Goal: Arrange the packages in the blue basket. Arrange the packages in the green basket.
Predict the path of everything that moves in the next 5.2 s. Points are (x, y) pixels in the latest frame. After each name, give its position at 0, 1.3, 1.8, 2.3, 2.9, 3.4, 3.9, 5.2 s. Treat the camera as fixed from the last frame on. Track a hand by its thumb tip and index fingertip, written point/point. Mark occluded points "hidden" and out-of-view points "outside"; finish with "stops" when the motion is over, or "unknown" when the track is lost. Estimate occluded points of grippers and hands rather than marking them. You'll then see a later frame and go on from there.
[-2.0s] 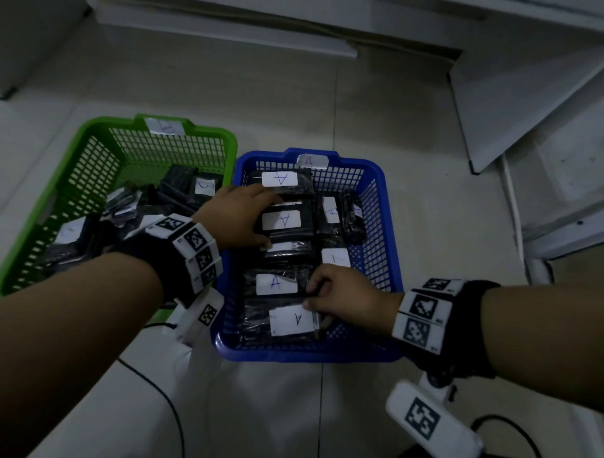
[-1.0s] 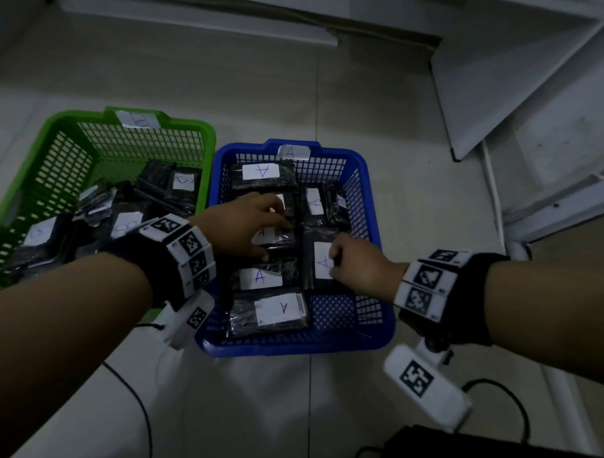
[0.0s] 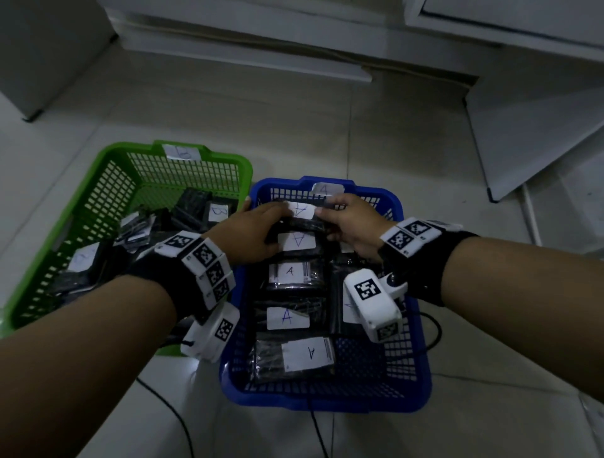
small black package with white B label: hidden hidden hidden hidden hidden outside outside (12, 110)
left hand: (280, 247)/(291, 210) (292, 280)/(314, 248) (231, 231)/(254, 226) (121, 194)/(141, 187) (120, 240)/(152, 207) (110, 202)/(117, 185) (114, 174)/(118, 153) (128, 195)/(136, 157)
right hand: (313, 213)/(317, 209) (351, 311)/(347, 287) (324, 278)/(318, 258) (192, 218)/(198, 201) (181, 206)/(191, 191) (178, 195)/(157, 187) (181, 175)/(183, 180) (163, 204)/(179, 183)

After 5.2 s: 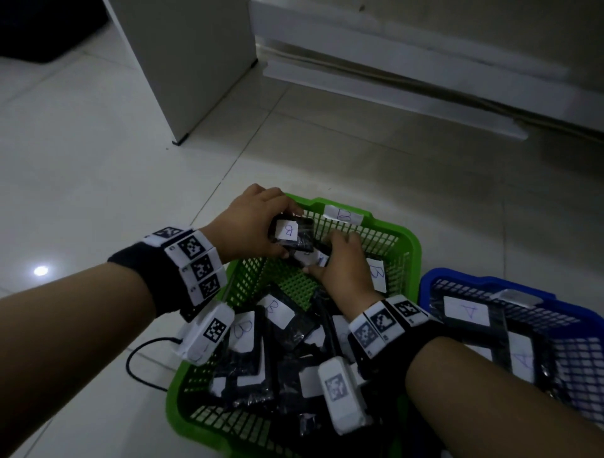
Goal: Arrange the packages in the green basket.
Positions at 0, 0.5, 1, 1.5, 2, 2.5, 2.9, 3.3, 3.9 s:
small black package with white B label: (293, 231) (321, 252) (320, 256) stops
black package with white B label: hidden hidden hidden hidden hidden hidden (358, 247) (347, 262) hidden
left hand: (286, 262)/(299, 218) (298, 248)/(305, 238) (291, 244)/(304, 232) (292, 244)/(304, 231) (310, 273)/(342, 261) (313, 279)/(346, 266) (307, 251)/(329, 233) (303, 268)/(328, 256) (289, 239)/(300, 227)
right hand: (307, 267)/(325, 244) (365, 280)/(366, 262) (343, 289)/(355, 252) (359, 267)/(346, 244) (357, 277)/(348, 276) (374, 288)/(362, 277) (382, 256)/(376, 247) (373, 274)/(359, 258) (323, 289)/(332, 256)

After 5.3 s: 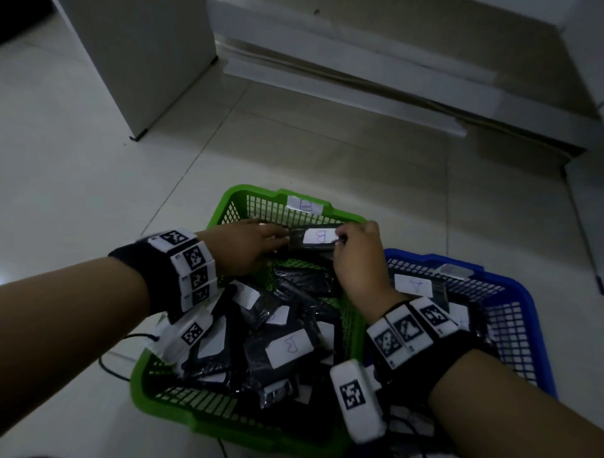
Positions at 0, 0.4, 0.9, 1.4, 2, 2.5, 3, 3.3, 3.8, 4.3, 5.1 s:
black package with white B label: hidden hidden (250, 296) (248, 260) (265, 262) (316, 272) (313, 280) stops
black package with white B label: hidden hidden (268, 307) (268, 307) (268, 307) (268, 307) (268, 307) (268, 307) (268, 307) (272, 287) (273, 302)
left hand: (273, 263)/(294, 237) (263, 273)/(281, 255) (235, 295)/(252, 282) (223, 263)/(236, 254) (259, 254)/(267, 239) (249, 286)/(273, 280) (250, 293)/(285, 276) (260, 290)/(290, 278) (256, 276)/(277, 247) (248, 275)/(257, 252) (239, 276)/(266, 258)
right hand: (341, 244)/(335, 236) (321, 267)/(307, 258) (294, 274)/(292, 258) (272, 289)/(279, 264) (301, 251)/(295, 236) (337, 256)/(332, 251) (335, 275)/(325, 260) (335, 277)/(321, 264) (325, 269)/(307, 254) (283, 293)/(288, 277) (274, 319)/(284, 279)

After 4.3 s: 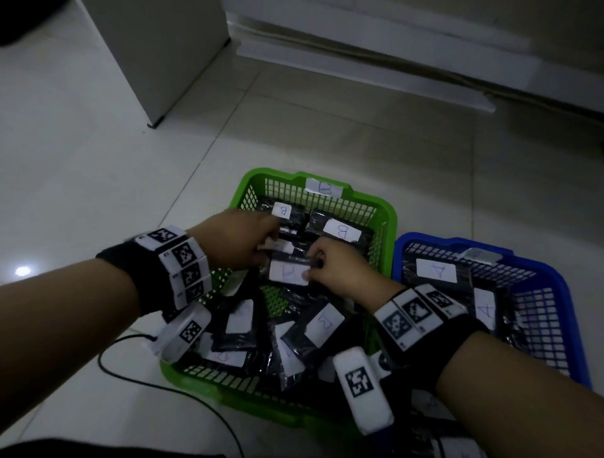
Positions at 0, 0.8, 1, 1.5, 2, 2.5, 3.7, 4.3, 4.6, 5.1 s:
black package with white B label: (291, 271) (291, 287) (291, 289) (315, 252) (336, 259) (326, 263) (341, 273) stops
black package with white B label: (319, 330) (319, 330) (319, 330) (319, 330) (319, 330) (319, 330) (319, 330) (313, 313) (310, 305) (312, 315)
black package with white B label: (239, 320) (239, 320) (239, 320) (239, 320) (239, 320) (239, 320) (282, 227) (275, 235) stops
small black package with white B label: (234, 282) (234, 282) (234, 282) (234, 282) (234, 282) (248, 282) (274, 295) (268, 300) (259, 289) (265, 279)
left hand: (266, 259)/(275, 237) (258, 260)/(283, 242) (256, 266)/(285, 259) (256, 265)/(274, 257) (276, 260)/(295, 254) (246, 270)/(278, 270) (266, 221)/(275, 209) (250, 314)/(284, 290) (256, 284)/(269, 267) (260, 256)/(282, 250)
right hand: (301, 277)/(306, 261) (292, 303)/(301, 264) (289, 304)/(300, 264) (316, 256)/(305, 243) (340, 260)/(348, 252) (345, 287)/(342, 270) (345, 228)/(332, 216) (312, 324)/(320, 284) (313, 327)/(305, 295) (315, 334)/(309, 307)

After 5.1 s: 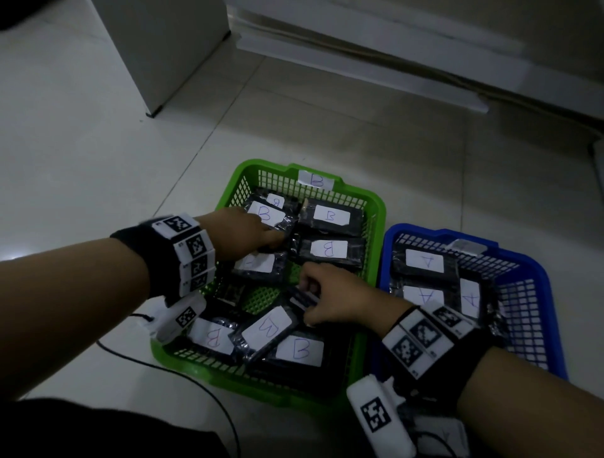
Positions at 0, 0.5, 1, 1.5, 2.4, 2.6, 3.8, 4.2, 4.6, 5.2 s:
black package with white B label: (304, 297) (304, 276) (307, 259) (307, 259) hidden hidden hidden hidden hidden hidden
small black package with white B label: (260, 264) (274, 270) (270, 253) stops
black package with white B label: (265, 330) (265, 330) (265, 330) (275, 302) (307, 303) (307, 303) (314, 280) (316, 288) (318, 281) (316, 277)
left hand: (255, 243)/(277, 238) (249, 274)/(256, 273) (244, 277)/(269, 264) (280, 285)/(270, 282) (264, 254)/(277, 238) (255, 260)/(274, 237) (231, 268)/(257, 252) (238, 274)/(256, 251) (243, 272)/(264, 251) (260, 270)/(271, 260)
right hand: (306, 318)/(302, 292) (324, 296)/(314, 270) (311, 290)/(312, 278) (318, 284)/(313, 276) (326, 244)/(319, 236) (322, 268)/(315, 261) (299, 270)/(310, 270) (302, 274)/(306, 272) (304, 266)/(310, 262) (319, 271)/(314, 250)

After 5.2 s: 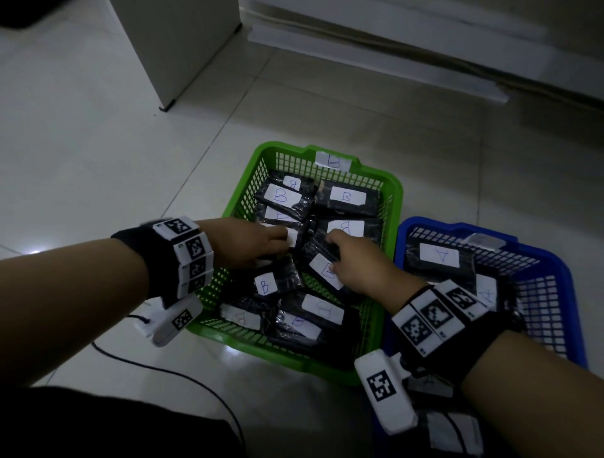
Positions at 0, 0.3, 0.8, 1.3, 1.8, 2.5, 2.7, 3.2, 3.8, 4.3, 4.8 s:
black package with white B label: (327, 270) (321, 286) (318, 288) (309, 288) (309, 288) hidden hidden hidden hidden hidden hidden
black package with white B label: (320, 310) (320, 310) (320, 310) (320, 310) (295, 328) (244, 303) (247, 310) (248, 304) (256, 288) (254, 305) (258, 303)
small black package with white B label: (272, 282) (270, 284) (268, 271) (268, 271) (274, 273) (268, 274) (266, 274) (266, 274) hidden hidden hidden
left hand: (271, 262)/(282, 253) (267, 283)/(269, 266) (280, 211)/(287, 197) (280, 219)/(297, 199) (233, 301)/(260, 288) (245, 266)/(251, 256) (241, 305)/(262, 271) (247, 284)/(259, 280) (256, 271)/(262, 268) (259, 282)/(275, 285) (244, 312)/(265, 282)
right hand: (331, 264)/(325, 243) (325, 279)/(313, 258) (325, 279)/(317, 265) (321, 277)/(319, 274) (301, 348)/(312, 300) (255, 292)/(246, 270) (289, 285)/(267, 278) (289, 319)/(285, 310) (300, 327)/(275, 328) (321, 322)/(290, 296) (319, 294)/(321, 264)

